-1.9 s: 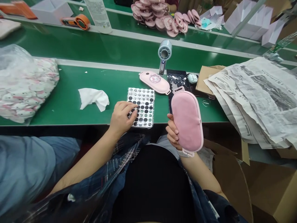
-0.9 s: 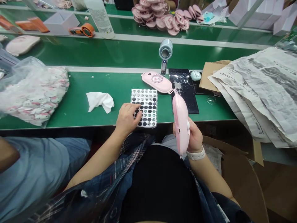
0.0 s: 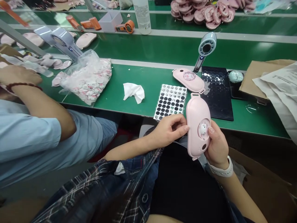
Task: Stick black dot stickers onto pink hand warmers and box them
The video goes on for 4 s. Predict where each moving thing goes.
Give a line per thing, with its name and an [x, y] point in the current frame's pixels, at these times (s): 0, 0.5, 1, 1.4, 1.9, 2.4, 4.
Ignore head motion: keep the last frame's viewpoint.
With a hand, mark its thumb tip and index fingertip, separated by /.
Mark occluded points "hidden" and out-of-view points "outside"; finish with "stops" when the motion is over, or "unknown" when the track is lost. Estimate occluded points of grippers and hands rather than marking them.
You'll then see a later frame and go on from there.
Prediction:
left hand: [194, 128]/[182, 130] [191, 128]/[178, 129] [191, 126]/[180, 128] [189, 126]/[179, 128] [195, 140]/[183, 128] [192, 139]/[182, 129] [192, 133]/[194, 122]
right hand: [208, 126]/[201, 120] [206, 127]/[201, 119] [209, 128]/[203, 120] [209, 128]/[204, 119] [208, 126]/[201, 121] [209, 127]/[203, 120] [220, 125]/[209, 121]

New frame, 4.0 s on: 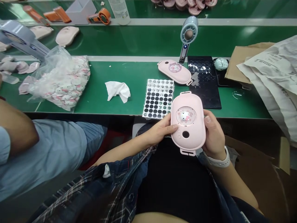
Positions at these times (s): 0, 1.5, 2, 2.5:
pink hand warmer: [187, 123] hidden hidden [207, 153]
left hand: [180, 127]/[182, 115] [183, 129]/[176, 128] stops

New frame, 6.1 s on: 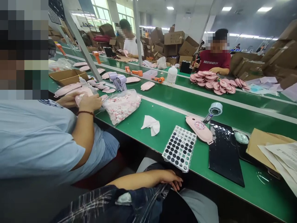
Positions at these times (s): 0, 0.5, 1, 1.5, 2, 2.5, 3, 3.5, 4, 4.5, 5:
pink hand warmer: hidden hidden hidden [149, 111] [149, 111] [153, 112] [168, 126] [182, 147] stops
left hand: [186, 181]/[181, 185] [187, 184]/[183, 185] [172, 158]/[175, 156] [174, 157]/[175, 156] [161, 121]/[162, 119] [157, 112]/[151, 108] [165, 123]/[162, 119] [179, 154]/[174, 136] [180, 157]/[174, 138] stops

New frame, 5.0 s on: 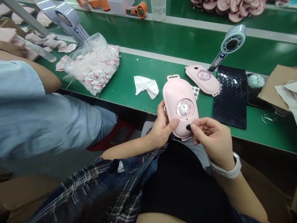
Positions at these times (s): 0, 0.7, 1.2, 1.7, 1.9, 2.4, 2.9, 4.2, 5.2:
pink hand warmer: [181, 107] [180, 106] [183, 108] [187, 113] [191, 117] [191, 117] [188, 117] [191, 125] [189, 126]
black dot sticker: [188, 127] [188, 127] [189, 130] [190, 138] [190, 141] [189, 140] [186, 138] [213, 136] [212, 135]
left hand: [179, 119]/[169, 98] [180, 121]/[168, 98] [181, 123]/[171, 100] [180, 129]/[175, 104] [183, 131]/[178, 106] [183, 133]/[180, 107] [184, 130]/[177, 106] [195, 150]/[198, 131] [192, 152]/[196, 137]
right hand: [190, 125]/[192, 129] [189, 125]/[195, 128] [189, 124]/[199, 123] [205, 119]/[206, 115] [199, 121]/[202, 112] [194, 124]/[199, 110] [189, 135]/[198, 104] [213, 124]/[216, 106] [209, 121]/[206, 115]

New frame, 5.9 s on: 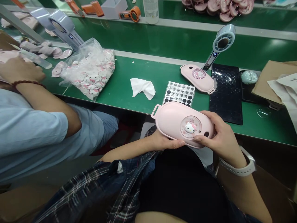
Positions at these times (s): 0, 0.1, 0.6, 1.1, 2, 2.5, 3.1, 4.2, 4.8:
pink hand warmer: [184, 125] [184, 125] [184, 125] [184, 124] [178, 120] [171, 118] [178, 124] [174, 124] [172, 124]
left hand: [189, 148]/[194, 127] [190, 147]/[192, 126] [190, 148]/[192, 130] [187, 149]/[189, 121] [174, 124]/[175, 103] [161, 116]/[182, 106] [168, 120]/[187, 117] [162, 111]/[189, 114] [165, 109]/[189, 126]
right hand: [190, 134]/[196, 115] [194, 128]/[198, 117] [206, 118]/[197, 117] [201, 116]/[193, 117] [184, 136]/[185, 126] [175, 148]/[172, 136] [190, 137]/[181, 130] [190, 134]/[186, 131] [188, 146]/[182, 142]

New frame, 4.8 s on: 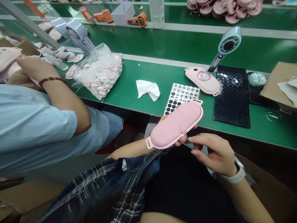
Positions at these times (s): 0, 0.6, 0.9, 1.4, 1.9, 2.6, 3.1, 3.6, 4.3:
pink hand warmer: [176, 125] [180, 126] [188, 121] [186, 125] [185, 126] [185, 127] [184, 127] [186, 126] hidden
left hand: [169, 110]/[193, 127] [172, 113]/[191, 122] [174, 117]/[176, 101] [182, 120]/[183, 112] [183, 122]/[183, 114] [183, 122]/[182, 117] [178, 126]/[180, 120] [181, 125]/[184, 119] [187, 165]/[193, 111]
right hand: [192, 147]/[187, 142] [195, 138]/[191, 121] [186, 132]/[195, 113] [189, 133]/[190, 120] [193, 130]/[190, 123] [192, 130]/[189, 124] [191, 132]/[189, 125] [193, 130]/[193, 123] unknown

